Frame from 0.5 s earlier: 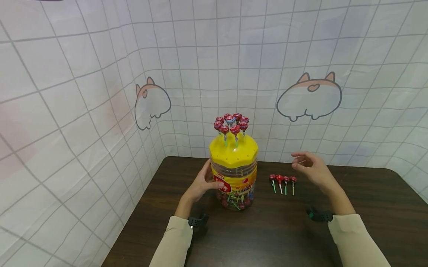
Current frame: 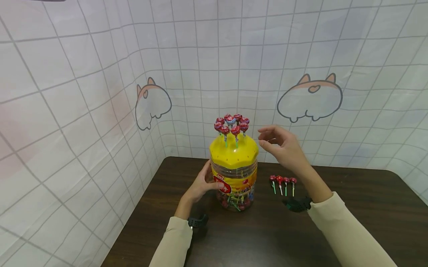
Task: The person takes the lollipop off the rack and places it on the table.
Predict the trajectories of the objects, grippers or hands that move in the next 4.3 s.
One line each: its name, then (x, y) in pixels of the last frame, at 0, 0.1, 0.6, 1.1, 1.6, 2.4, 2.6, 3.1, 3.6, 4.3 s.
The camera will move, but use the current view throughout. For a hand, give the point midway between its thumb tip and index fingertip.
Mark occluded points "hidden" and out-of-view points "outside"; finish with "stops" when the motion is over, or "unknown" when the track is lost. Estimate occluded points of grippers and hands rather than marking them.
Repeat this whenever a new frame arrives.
dark pink lollipop with yellow stick: (244, 129) (244, 129) (244, 129) (248, 121) (257, 124) (280, 138) (287, 145) (296, 162) (302, 173) (301, 180)
right hand: (257, 137) (253, 134) (243, 130) (246, 121) (254, 123) (275, 138) (281, 145) (292, 161) (297, 171) (295, 178)

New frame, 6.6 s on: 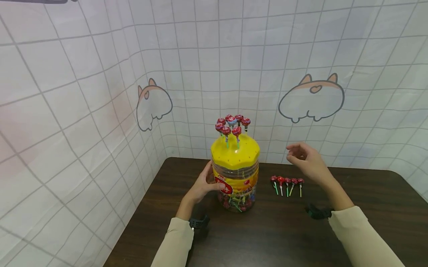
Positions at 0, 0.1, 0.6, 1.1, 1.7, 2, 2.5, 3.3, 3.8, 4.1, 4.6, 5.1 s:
red lollipop with green stick: (237, 133) (237, 133) (237, 133) (237, 133) (245, 126) (251, 129) (266, 139) (280, 162) (284, 172) (284, 174) (280, 183) (277, 192)
right hand: (283, 153) (274, 148) (243, 136) (237, 133) (243, 126) (249, 128) (262, 138) (276, 160) (279, 169) (279, 173) (276, 181) (273, 188)

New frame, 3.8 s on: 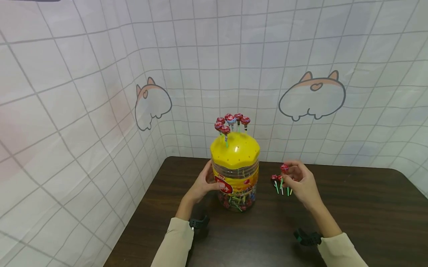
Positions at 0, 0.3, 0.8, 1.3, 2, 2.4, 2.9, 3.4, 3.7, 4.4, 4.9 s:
red lollipop with green stick: (284, 171) (284, 173) (280, 182) (277, 191) (276, 193) (275, 195) (273, 198) stops
right hand: (279, 168) (280, 172) (277, 180) (273, 187) (271, 189) (271, 190) (272, 190) (275, 177) (271, 164) (249, 125) (245, 122)

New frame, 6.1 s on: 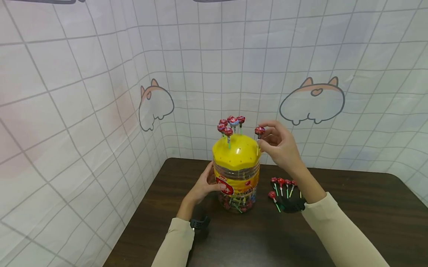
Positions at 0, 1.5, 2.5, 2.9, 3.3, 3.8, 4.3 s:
dark red lollipop with yellow stick: (259, 133) (284, 173) (286, 188) (283, 193) (282, 195) (281, 198) (281, 200)
right hand: (256, 134) (280, 172) (282, 186) (280, 191) (277, 193) (277, 196) (277, 197)

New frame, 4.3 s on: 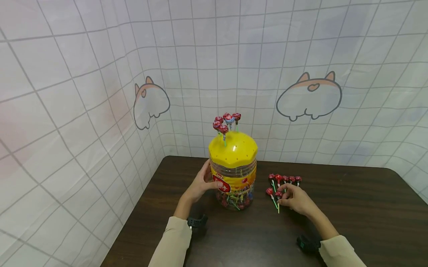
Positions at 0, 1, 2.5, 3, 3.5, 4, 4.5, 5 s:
dark red lollipop with green stick: (237, 118) (237, 118) (238, 118) (239, 111) (247, 113) (268, 130) (284, 161) (291, 175)
right hand: (275, 194) (260, 158) (235, 120) (237, 112) (243, 113) (263, 131) (279, 159) (286, 173)

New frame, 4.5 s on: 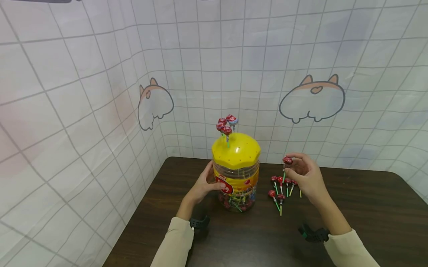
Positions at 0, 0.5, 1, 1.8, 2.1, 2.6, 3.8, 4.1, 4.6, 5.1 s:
dark red lollipop with green stick: (287, 163) (294, 177) (297, 182) (294, 193) (292, 195) (290, 197) (289, 200) stops
right hand: (282, 161) (289, 175) (292, 179) (287, 190) (286, 191) (284, 194) (284, 197) (285, 197) (291, 186) (272, 167)

